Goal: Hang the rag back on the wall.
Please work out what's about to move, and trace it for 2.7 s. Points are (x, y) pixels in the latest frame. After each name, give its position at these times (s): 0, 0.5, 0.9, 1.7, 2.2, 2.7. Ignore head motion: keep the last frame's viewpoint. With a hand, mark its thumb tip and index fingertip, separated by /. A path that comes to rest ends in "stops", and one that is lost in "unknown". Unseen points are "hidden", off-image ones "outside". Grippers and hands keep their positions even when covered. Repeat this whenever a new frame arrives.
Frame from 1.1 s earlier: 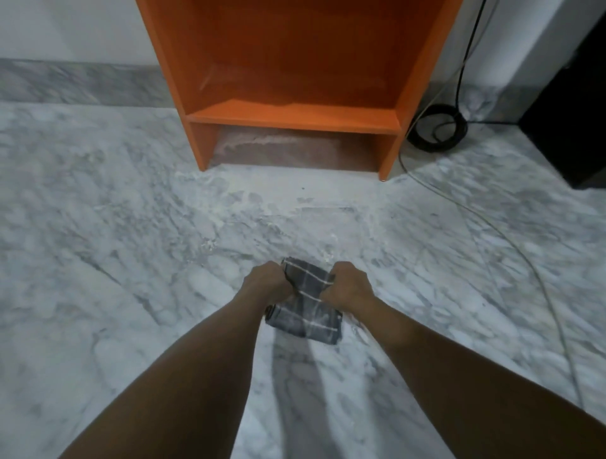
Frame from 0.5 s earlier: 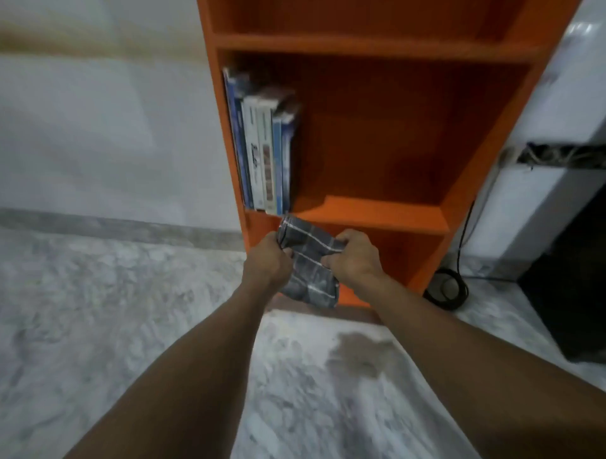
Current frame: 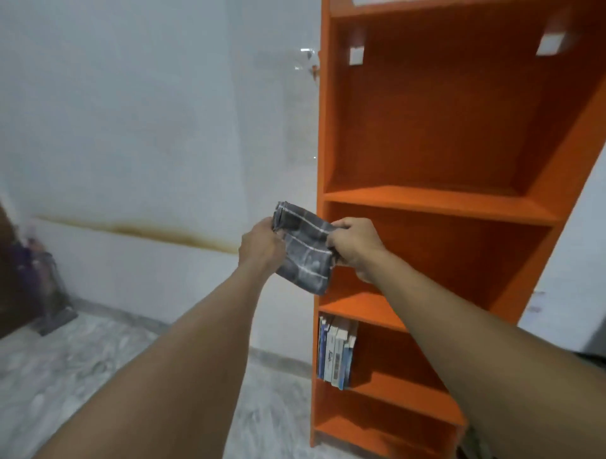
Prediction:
gray plaid rag: (305, 248) (243, 153) (262, 174) (283, 136) (302, 108) (309, 108)
left hand: (273, 232)/(282, 229) (219, 143)/(226, 149) (264, 123)/(243, 119) (280, 106)/(283, 109) (293, 78)/(293, 72) (301, 81)/(301, 78)
right hand: (327, 243)/(320, 238) (257, 119)/(248, 110) (268, 110)/(266, 108) (292, 93)/(292, 92) (318, 80)/(309, 80) (313, 76)/(315, 81)

